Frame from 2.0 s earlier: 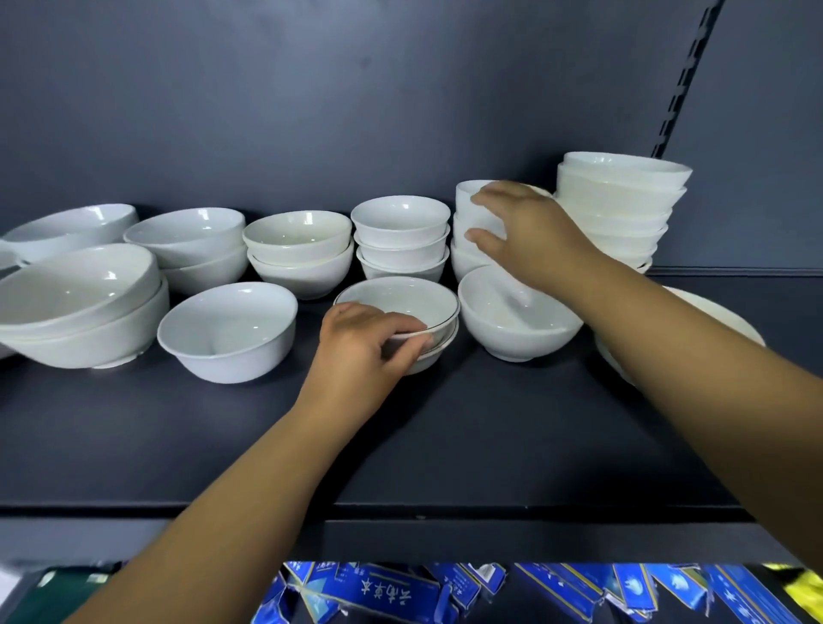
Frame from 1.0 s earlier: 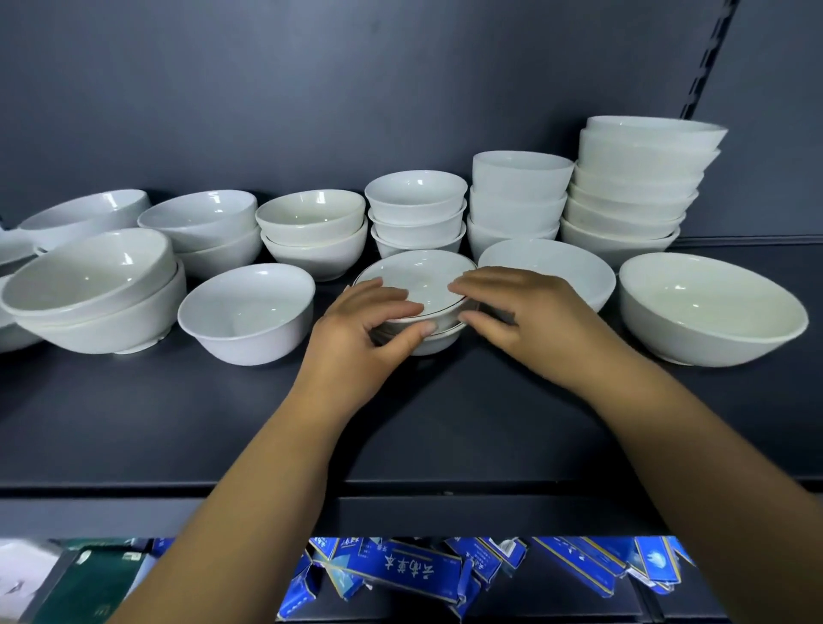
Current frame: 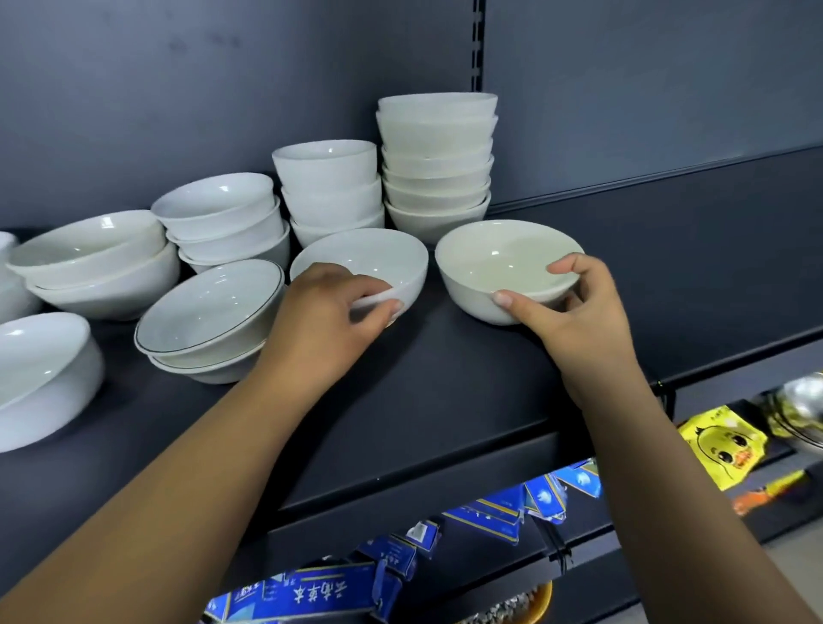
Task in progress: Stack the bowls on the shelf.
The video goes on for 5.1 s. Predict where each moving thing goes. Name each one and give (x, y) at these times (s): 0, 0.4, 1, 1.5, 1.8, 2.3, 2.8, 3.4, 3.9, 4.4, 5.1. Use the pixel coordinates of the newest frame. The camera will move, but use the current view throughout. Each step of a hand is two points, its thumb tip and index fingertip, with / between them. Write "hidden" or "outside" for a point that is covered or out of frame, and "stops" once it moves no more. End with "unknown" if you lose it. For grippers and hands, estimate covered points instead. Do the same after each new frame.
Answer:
cream ceramic bowl: (507, 270) (530, 250) outside outside outside (18, 200) (59, 220) (76, 247) stops
left hand: (406, 298)/(382, 304) (423, 298)/(409, 244) outside/(19, 310) outside outside (42, 247)/(26, 213) (48, 260)/(43, 230) outside outside outside outside
right hand: (493, 298)/(543, 261) (528, 296)/(563, 262) (42, 444)/(93, 281) outside outside (20, 234)/(129, 215) (66, 248)/(125, 233) outside outside outside outside

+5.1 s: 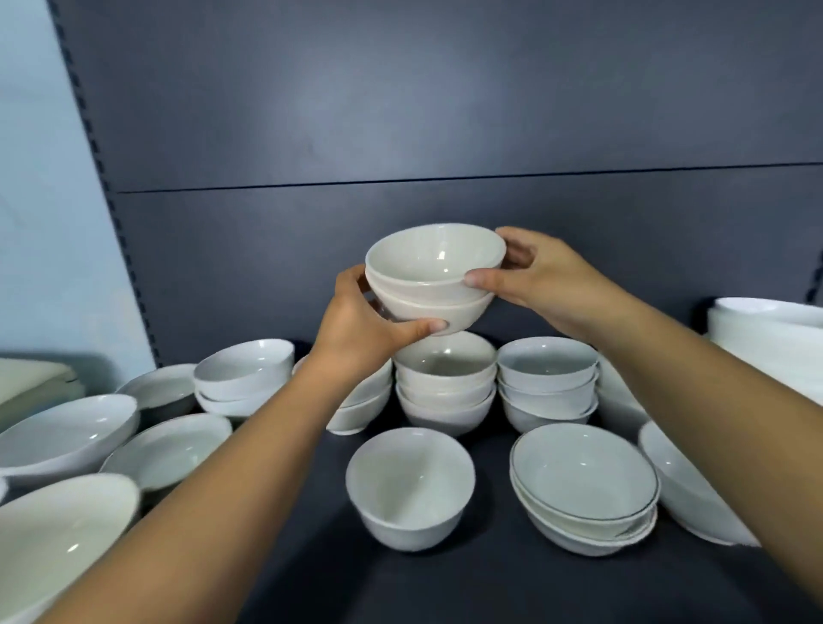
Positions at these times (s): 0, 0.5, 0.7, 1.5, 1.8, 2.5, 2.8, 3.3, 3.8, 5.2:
pair of nested cream bowls: (433, 277) (447, 328) (445, 336) (446, 335) (435, 345) stops
cream ceramic bowl: (54, 543) (54, 543) (54, 543) (54, 543) (54, 543) (101, 518) (100, 521) (311, 302) (447, 296) (443, 312)
left hand: (440, 322)/(379, 261) (458, 366)/(401, 319) (453, 372)/(400, 326) (435, 355)/(394, 327) (317, 346)/(328, 353) outside outside (272, 356)/(225, 290) (444, 296)/(410, 274) (140, 559)/(154, 556)
right hand: (459, 282)/(469, 265) (461, 329)/(471, 312) (459, 335)/(470, 324) (458, 344)/(478, 330) (378, 333)/(398, 258) (58, 611)/(115, 501) (54, 618)/(97, 517) (309, 356)/(326, 298) (462, 311)/(468, 286) (216, 579)/(252, 543)

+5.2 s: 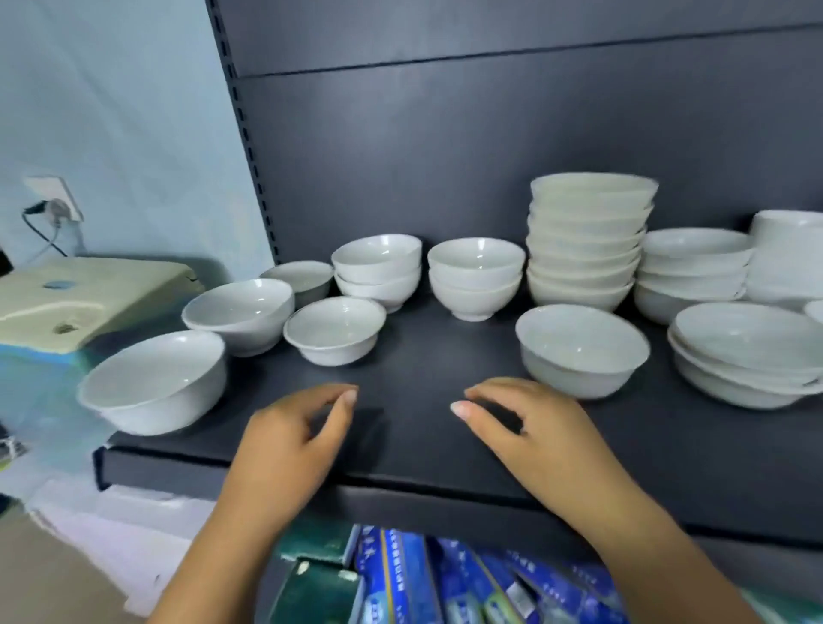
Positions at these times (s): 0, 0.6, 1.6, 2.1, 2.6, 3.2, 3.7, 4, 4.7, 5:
small dark-rimmed bowl: (334, 331) (334, 331) (460, 444) outside (809, 304) (752, 331) (744, 331) stops
left hand: (366, 390)/(365, 393) (311, 442)/(329, 437) (333, 440)/(361, 426) outside/(800, 368) outside/(752, 266) (821, 353)/(727, 307) (787, 336)/(673, 287) (729, 320)/(710, 284) (12, 396)/(9, 385) (99, 341)/(97, 327)
right hand: (446, 403)/(451, 386) (411, 421)/(444, 375) (439, 495)/(465, 477) outside outside outside/(767, 306) outside/(778, 323) outside (246, 350)/(255, 376) (262, 252)/(279, 278)

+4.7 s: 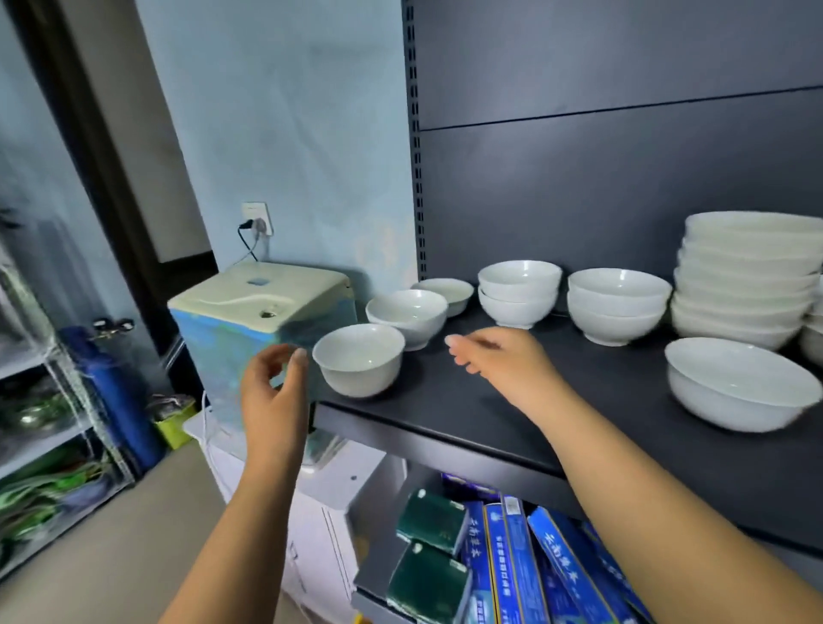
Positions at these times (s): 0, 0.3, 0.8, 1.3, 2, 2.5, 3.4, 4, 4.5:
small dark-rimmed bowl: (444, 295) (444, 295) (444, 295) (429, 284) (420, 288) (373, 281) (375, 269) (527, 399) hidden
white footed bowl: (408, 316) (408, 316) (408, 316) (408, 316) (412, 316) (430, 295) (437, 289) stops
white flared bowl: (359, 359) (359, 359) (359, 359) (359, 359) (359, 359) (359, 359) (456, 336) (451, 329) (451, 329)
left hand: (301, 347)/(296, 340) (330, 320)/(324, 311) (333, 286)/(342, 284) (420, 271)/(421, 294) (391, 280)/(393, 293) (346, 277)/(354, 290) (345, 256)/(352, 271) (489, 340)/(479, 375) unknown
right hand: (445, 337)/(448, 357) (445, 265)/(452, 287) (407, 272)/(423, 276) (399, 274)/(427, 285) (438, 313)/(431, 319) (439, 295)/(447, 303) (472, 331)/(464, 313) (456, 458)/(597, 376) unknown

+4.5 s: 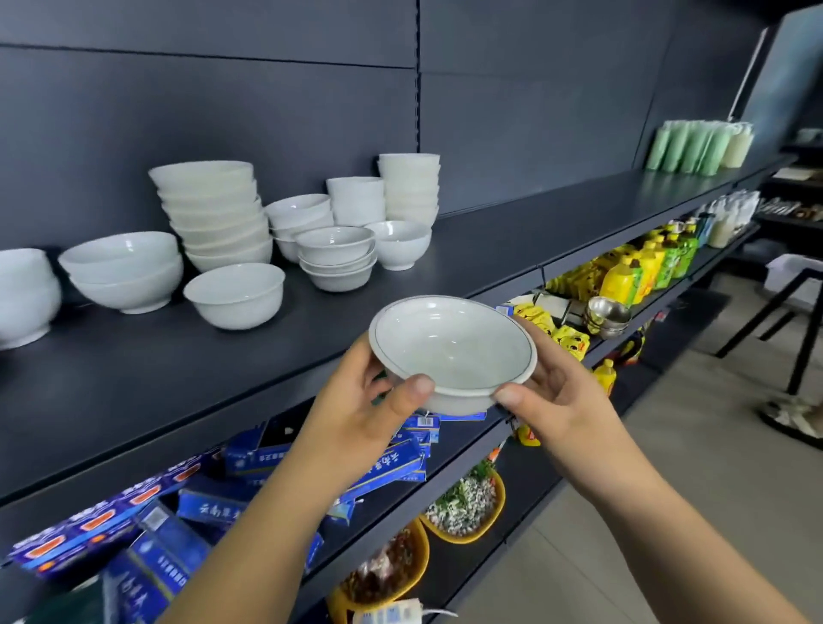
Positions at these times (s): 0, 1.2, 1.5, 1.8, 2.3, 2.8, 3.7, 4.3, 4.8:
small dark-rimmed bowl: (453, 351) (345, 220) stops
white flared bowl: (235, 296) (235, 296) (235, 296) (235, 296) (235, 296) (235, 296) (293, 287) (354, 163) (315, 152)
left hand: (445, 386)/(428, 325) (359, 237)/(319, 218) (371, 252)/(308, 210) (367, 264)/(291, 220) (365, 262)/(313, 220) (296, 269)/(224, 262) (333, 271)/(278, 285) (386, 180)/(330, 147) (341, 173)/(306, 136)
right hand: (492, 396)/(483, 326) (365, 238)/(343, 200) (365, 234)/(343, 205) (368, 228)/(344, 203) (416, 255)/(400, 229) (415, 250)/(403, 223) (412, 249)/(404, 226) (379, 144)/(366, 151) (328, 147)/(328, 152)

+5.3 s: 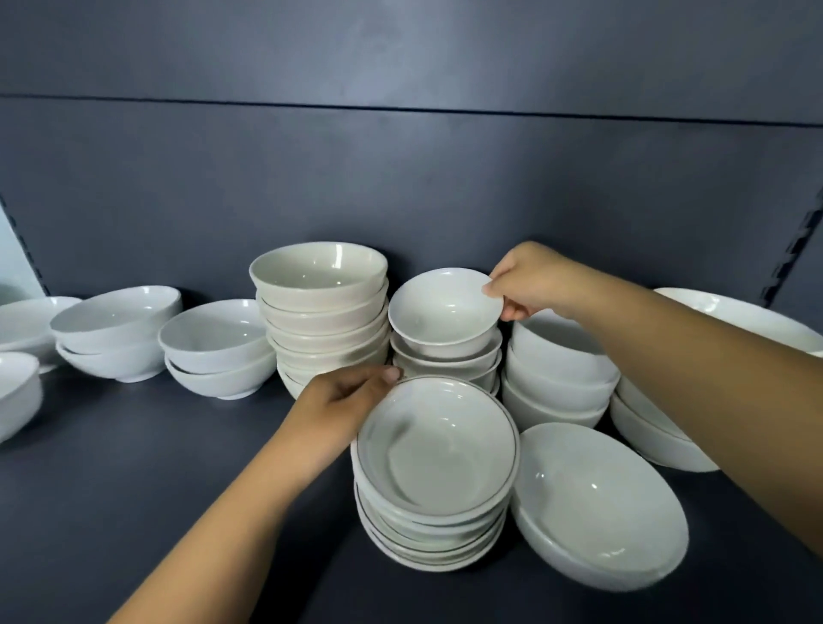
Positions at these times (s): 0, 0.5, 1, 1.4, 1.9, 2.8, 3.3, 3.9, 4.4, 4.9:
white flared bowl: (445, 313) (444, 330) (449, 322) stops
white footed bowl: (598, 506) (598, 506) (598, 506) (598, 506) (593, 505) (514, 534) (164, 575) outside (63, 271) (119, 305)
left hand: (398, 369)/(421, 376) (390, 384)/(414, 388) (399, 386)/(426, 396) (383, 375)/(440, 407) (380, 372)/(449, 422) unknown
right hand: (493, 288)/(488, 298) (473, 299)/(478, 304) (479, 297)/(488, 286) (583, 485)/(586, 486) (605, 552)/(644, 558) outside/(717, 620) outside/(239, 408) outside (54, 307)/(61, 247) (91, 334)/(119, 283)

